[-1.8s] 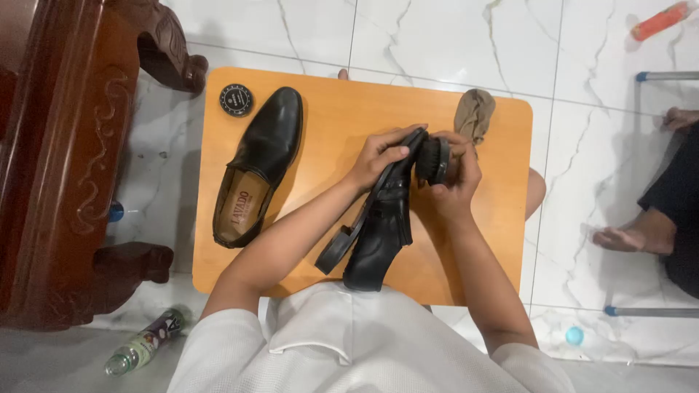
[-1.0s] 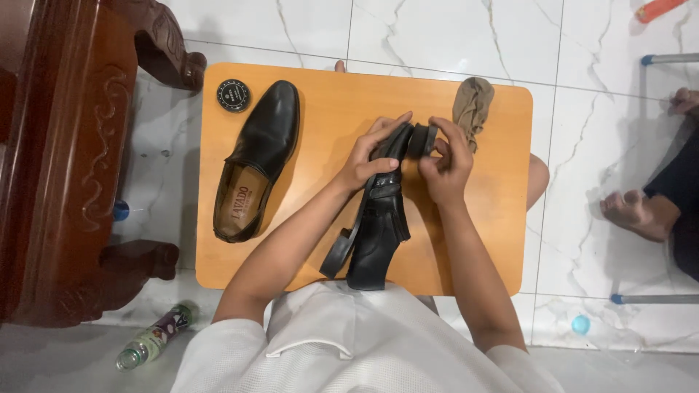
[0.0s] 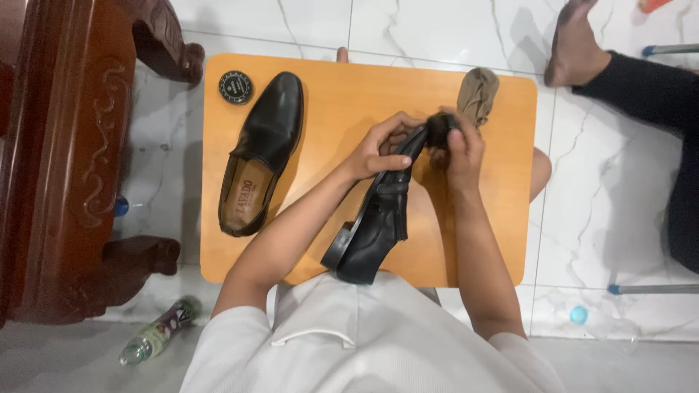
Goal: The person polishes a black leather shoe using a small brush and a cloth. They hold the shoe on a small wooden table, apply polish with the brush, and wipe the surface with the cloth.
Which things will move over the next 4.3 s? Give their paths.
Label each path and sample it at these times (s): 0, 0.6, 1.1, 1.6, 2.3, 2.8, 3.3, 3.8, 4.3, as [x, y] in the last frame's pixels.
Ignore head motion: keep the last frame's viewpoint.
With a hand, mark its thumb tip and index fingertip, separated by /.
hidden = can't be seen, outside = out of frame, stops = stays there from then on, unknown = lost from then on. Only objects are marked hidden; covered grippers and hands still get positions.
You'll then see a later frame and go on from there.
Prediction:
small black shoe brush: [441, 130] [445, 136] [447, 138] [442, 136] [440, 139] [439, 137] [438, 143] [438, 145] [444, 138]
right hand: [456, 129]/[446, 110] [460, 148]/[452, 109] [468, 145]/[450, 116] [449, 148]/[446, 117] [438, 162]/[454, 116] [453, 145]/[450, 118] [445, 167]/[452, 121] [435, 175]/[451, 121] [451, 153]/[455, 118]

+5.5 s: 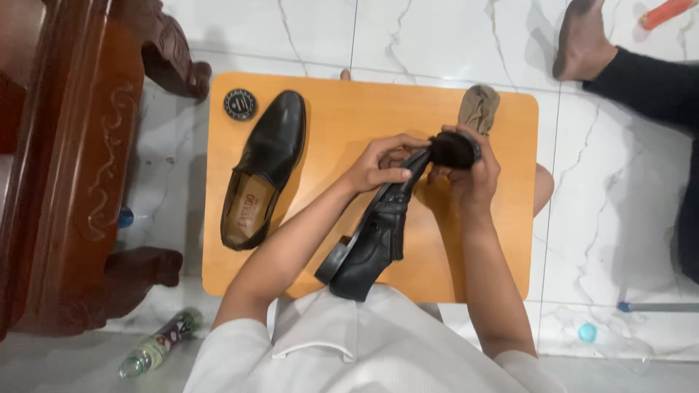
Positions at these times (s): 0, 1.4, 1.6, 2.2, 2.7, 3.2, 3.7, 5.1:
black leather loafer with strap: [376, 227] [384, 194] [384, 194] [383, 192] [383, 194] [383, 194] [382, 199] [386, 205]
small black shoe brush: [454, 151] [434, 154] [431, 154] [431, 151] [430, 155] [431, 157] stops
left hand: [412, 174]/[427, 144] [387, 155]/[407, 121] [387, 155]/[406, 121] [388, 154]/[407, 119] [388, 156]/[407, 122] [390, 154]/[406, 119] [389, 158]/[410, 122] [401, 162]/[419, 135]
right hand: [486, 160]/[462, 125] [428, 173]/[446, 133] [429, 178]/[442, 135] [423, 173]/[437, 141] [434, 173]/[442, 138] [425, 180]/[444, 138] [422, 193]/[449, 138] [428, 170]/[450, 137]

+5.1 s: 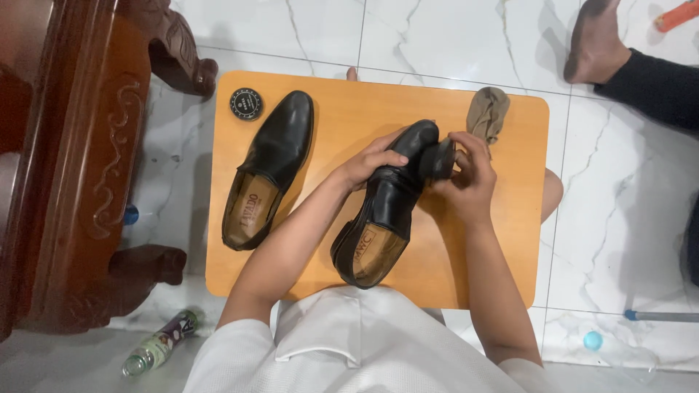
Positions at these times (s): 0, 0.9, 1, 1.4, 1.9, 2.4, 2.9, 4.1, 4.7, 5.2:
small black shoe brush: [438, 159] [449, 149] [439, 158] [437, 163] [446, 150] [443, 154] [445, 157] [441, 155] [440, 158] [438, 164]
left hand: [405, 159]/[424, 132] [404, 163]/[424, 137] [404, 160]/[422, 136] [403, 159]/[413, 154] [408, 159]/[413, 156] [403, 161]/[411, 155] [404, 160]/[416, 146] [400, 157]/[413, 143] [399, 157]/[413, 143] [397, 157]/[409, 139]
right hand: [432, 168]/[455, 134] [441, 168]/[460, 124] [438, 181]/[450, 128] [426, 186]/[451, 138] [429, 163]/[456, 128] [431, 175]/[456, 134] [440, 160]/[448, 157] [442, 161]/[452, 136] [437, 167]/[452, 138] [432, 175]/[449, 143]

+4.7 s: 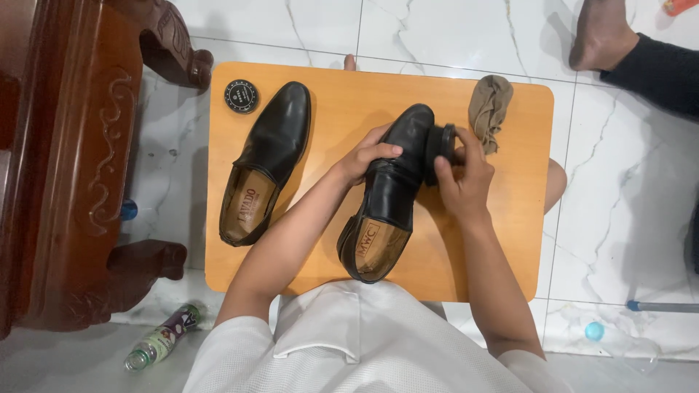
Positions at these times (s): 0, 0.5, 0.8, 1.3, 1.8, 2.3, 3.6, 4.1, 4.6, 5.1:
left hand: [398, 150]/[413, 136] [397, 150]/[409, 131] [400, 148]/[410, 130] [399, 152]/[413, 137] [398, 151]/[411, 139] [401, 152]/[414, 138] [398, 153]/[413, 140] [399, 152]/[414, 135] [398, 143]/[421, 123] [394, 145]/[418, 119]
right hand: [437, 160]/[453, 130] [433, 168]/[449, 135] [435, 167]/[447, 133] [442, 156]/[452, 130] [430, 174]/[443, 136] [443, 155]/[454, 128] [440, 154]/[455, 128] [420, 175]/[441, 131] [425, 176]/[450, 128] [427, 162]/[447, 123]

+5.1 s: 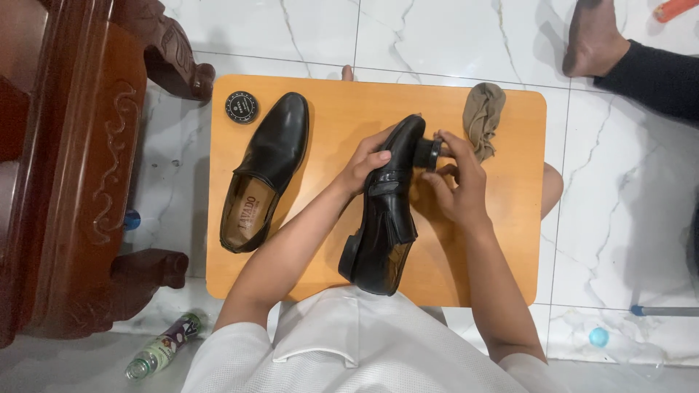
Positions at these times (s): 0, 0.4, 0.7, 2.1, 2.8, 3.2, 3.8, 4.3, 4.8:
small black shoe brush: [427, 153] [421, 165] [424, 159] [419, 167] [422, 172] [423, 168] [419, 169] [422, 164] [422, 158]
right hand: [423, 169]/[440, 132] [421, 184]/[433, 143] [417, 176]/[435, 137] [414, 185]/[434, 166] [420, 196]/[438, 178] [418, 184]/[437, 147] [418, 188]/[426, 150] [416, 185]/[432, 144] [417, 178]/[435, 140]

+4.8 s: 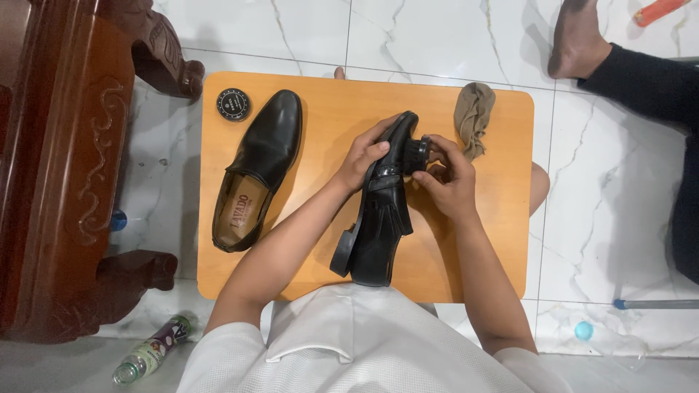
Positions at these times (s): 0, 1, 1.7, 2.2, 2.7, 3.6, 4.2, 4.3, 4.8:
black leather loafer with strap: [378, 203] [379, 206] [379, 205] [378, 204] [380, 197] [382, 198] [366, 194] [368, 192] [376, 193]
small black shoe brush: [416, 155] [425, 148] [426, 147] [424, 150] [495, 115] [444, 151] [419, 143] [425, 144] [410, 144]
left hand: [386, 142]/[404, 115] [392, 145]/[408, 119] [394, 148]/[409, 123] [388, 147]/[406, 123] [368, 143]/[394, 128] [368, 138]/[394, 128] [363, 136]/[386, 124] [367, 138]/[389, 117] [378, 134]/[387, 98]
right hand: [412, 175]/[429, 138] [424, 164]/[439, 133] [419, 167]/[443, 128] [419, 162]/[436, 133] [482, 139]/[489, 129] [419, 157]/[433, 132] [406, 159]/[428, 122] [415, 160]/[428, 130] [425, 150]/[423, 112]

